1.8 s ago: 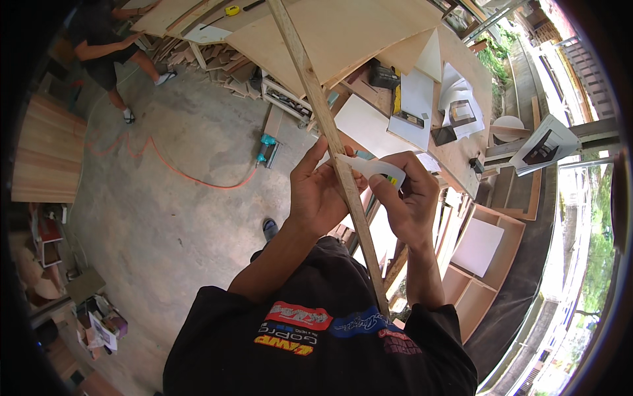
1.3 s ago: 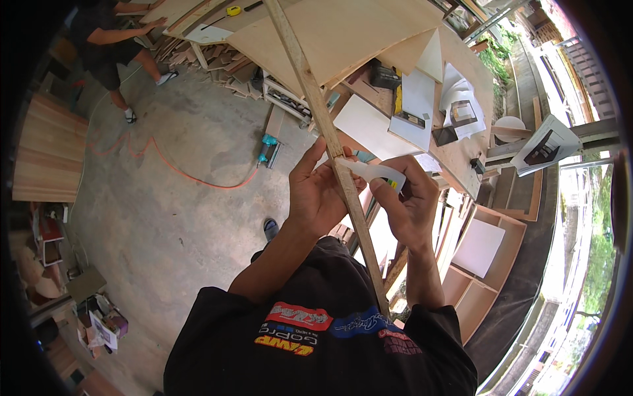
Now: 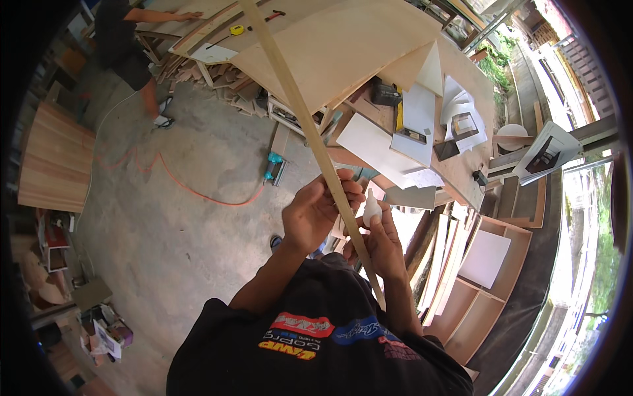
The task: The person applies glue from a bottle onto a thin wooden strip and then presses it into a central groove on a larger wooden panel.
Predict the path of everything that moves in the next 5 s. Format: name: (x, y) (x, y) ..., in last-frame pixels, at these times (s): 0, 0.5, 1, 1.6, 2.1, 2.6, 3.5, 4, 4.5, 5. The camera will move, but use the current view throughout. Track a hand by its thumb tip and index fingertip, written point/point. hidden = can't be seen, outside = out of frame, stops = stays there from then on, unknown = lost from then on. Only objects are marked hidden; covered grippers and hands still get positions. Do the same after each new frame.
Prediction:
long thin wooden strip: (320, 155) (337, 150) (326, 148) (290, 173) (296, 193) (302, 204) (302, 207) (299, 203) (298, 203) (310, 200)
small white glue bottle: (372, 210) (398, 186) (384, 175) (351, 210) (346, 216) (342, 223) (339, 229) (336, 226) (337, 226) (356, 216)
left hand: (309, 176)/(348, 171) (356, 188)/(354, 177) (348, 187)/(345, 180) (266, 141)/(280, 118) (278, 166)/(288, 150) (284, 179)/(292, 161) (285, 181)/(295, 166) (283, 177)/(294, 163) (279, 175)/(293, 162) (291, 173)/(303, 160)
right hand: (374, 216)/(366, 203) (395, 197)/(397, 185) (388, 183)/(382, 173) (356, 216)/(348, 205) (345, 224)/(343, 213) (339, 230)/(343, 223) (336, 235)/(343, 222) (334, 232)/(340, 220) (338, 229)/(342, 221) (359, 219)/(351, 216)

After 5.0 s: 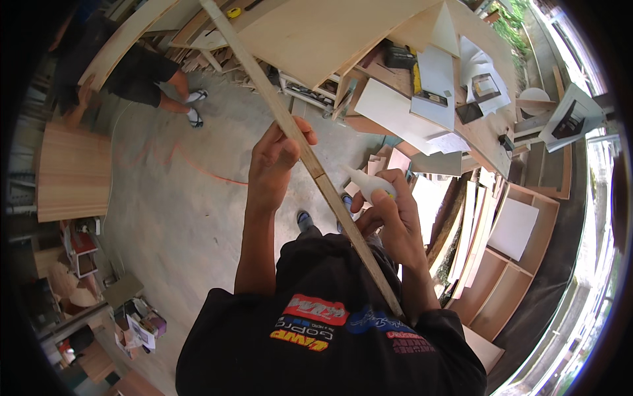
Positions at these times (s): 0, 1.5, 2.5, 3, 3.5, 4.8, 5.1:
long thin wooden strip: (316, 172) (375, 115) (235, 217) (177, 292) (154, 308) (103, 317) (100, 321)
left hand: (289, 143)/(305, 128) (369, 84)/(357, 84) (196, 217)/(204, 198) (149, 302)/(149, 284) (132, 321)/(132, 307) (96, 328)/(96, 323) (95, 331)/(94, 327)
right hand: (376, 188)/(368, 186) (480, 144)/(485, 149) (323, 237)/(306, 218) (252, 290)/(238, 271) (208, 302)/(199, 287) (113, 296)/(118, 299) (108, 303)/(113, 306)

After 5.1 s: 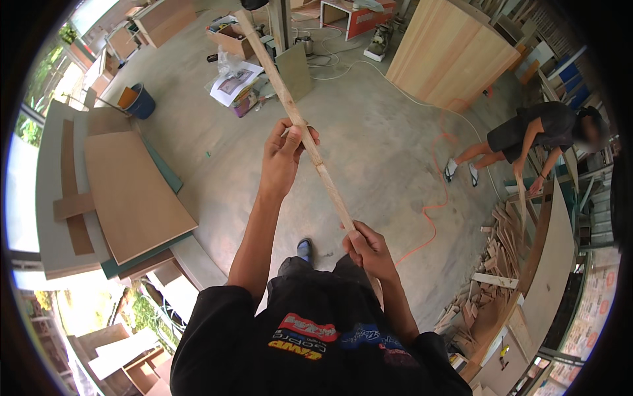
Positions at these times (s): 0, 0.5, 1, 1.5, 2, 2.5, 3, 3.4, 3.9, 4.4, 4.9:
long thin wooden strip: (318, 163) (370, 98) (443, 67) (499, 73) (523, 95) (530, 93) (542, 104) (549, 107) (554, 105) (551, 104) (543, 102)
left hand: (296, 124)/(306, 124) (359, 65)/(366, 69) (445, 47)/(446, 53) (505, 59)/(506, 65) (528, 84)/(527, 88) (533, 84)/(531, 84) (537, 90)/(534, 90) (531, 81)/(529, 81) (532, 80)/(531, 83) (535, 87)/(533, 90) (537, 93)/(537, 95)
right hand: (354, 232)/(342, 227) (395, 156)/(380, 156) (449, 109)/(438, 108) (490, 98)/(487, 99) (514, 110)/(517, 113) (528, 106)/(528, 108) (540, 108)/(540, 110) (545, 108)/(547, 110) (551, 104)/(552, 108) (542, 93)/(542, 94) (534, 86)/(535, 88)

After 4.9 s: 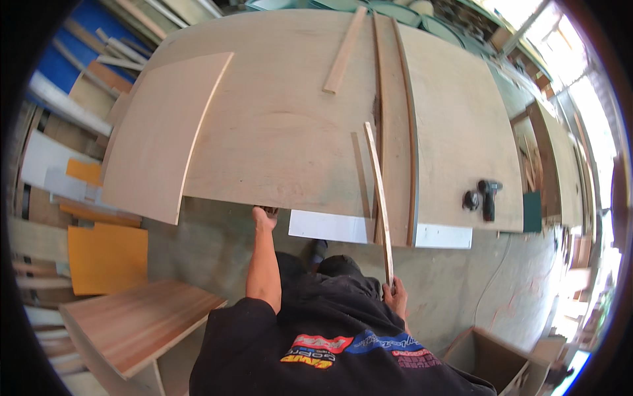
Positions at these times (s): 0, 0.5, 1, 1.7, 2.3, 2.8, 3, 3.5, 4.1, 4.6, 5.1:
long thin wooden strip: (384, 210) (373, 225) (370, 223) (374, 216) (375, 215) (375, 209) (375, 208) (375, 198) (377, 197) (377, 183) (378, 170)
left hand: (258, 199)/(265, 197) (264, 206)/(271, 203) (367, 188)/(360, 191) (376, 174)/(374, 175) (379, 175)/(376, 175) (379, 169)/(376, 169) (378, 167)/(375, 168) (375, 157)/(373, 161) (376, 238)/(372, 237) (379, 221)/(375, 225) (380, 201)/(377, 205)
right hand: (385, 286)/(389, 278) (361, 287)/(369, 279) (361, 278)/(372, 269) (367, 264)/(376, 252) (373, 222)/(378, 205) (375, 214)/(380, 198) (375, 212)/(379, 196) (374, 204)/(379, 188) (376, 197)/(382, 183) (378, 183)/(382, 169) (378, 166)/(384, 152)

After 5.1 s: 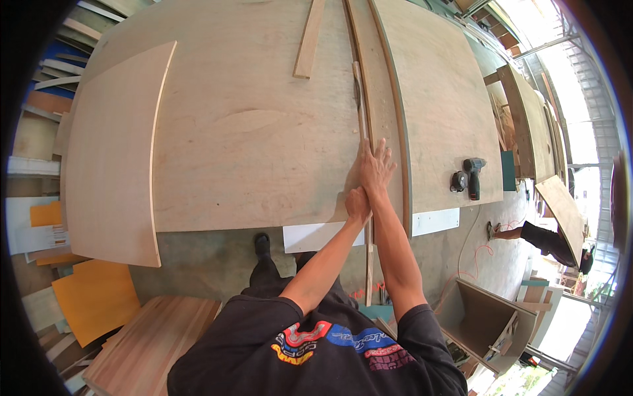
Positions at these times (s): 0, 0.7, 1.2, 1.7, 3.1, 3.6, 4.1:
long thin wooden strip: (364, 158) (367, 162) (365, 153) (365, 145) (364, 138) (362, 129) (362, 122)
left hand: (369, 190)/(365, 195) (372, 185)/(365, 187) (369, 164)/(365, 165) (369, 155)/(365, 156) (366, 220)/(358, 221) (372, 202)/(364, 206) (372, 186)/(367, 190)
right hand: (365, 155)/(370, 139) (369, 232)/(372, 215) (368, 226)/(372, 209) (367, 217)/(372, 200) (365, 183)/(371, 167) (365, 169)/(370, 153) (364, 157)/(369, 141)

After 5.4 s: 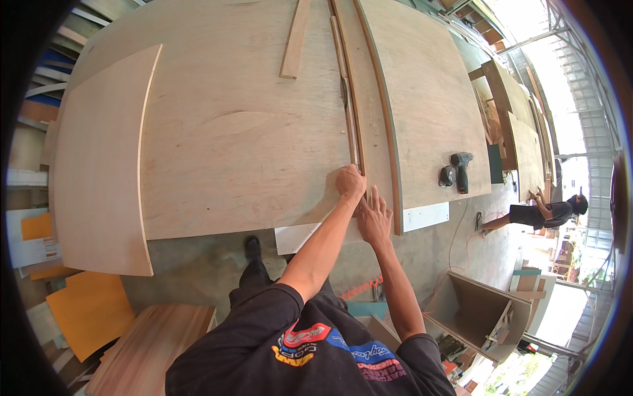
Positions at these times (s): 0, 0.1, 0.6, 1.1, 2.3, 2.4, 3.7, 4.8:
long thin wooden strip: (350, 124) (349, 121) (349, 115) (348, 115) (347, 112) (348, 112) (345, 101) (343, 75)
left hand: (361, 173)/(357, 173) (359, 170)/(355, 170) (358, 163)/(354, 162) (357, 155)/(353, 154) (354, 138)/(347, 144) (354, 138)/(347, 143) (343, 165)/(335, 175) (291, 80)/(285, 89)
right hand: (362, 211)/(362, 192) (362, 205)/(361, 186) (362, 193)/(360, 175) (362, 185)/(359, 166) (363, 187)/(358, 165) (363, 186)/(358, 164) (356, 161)/(354, 135) (356, 137)/(352, 128)

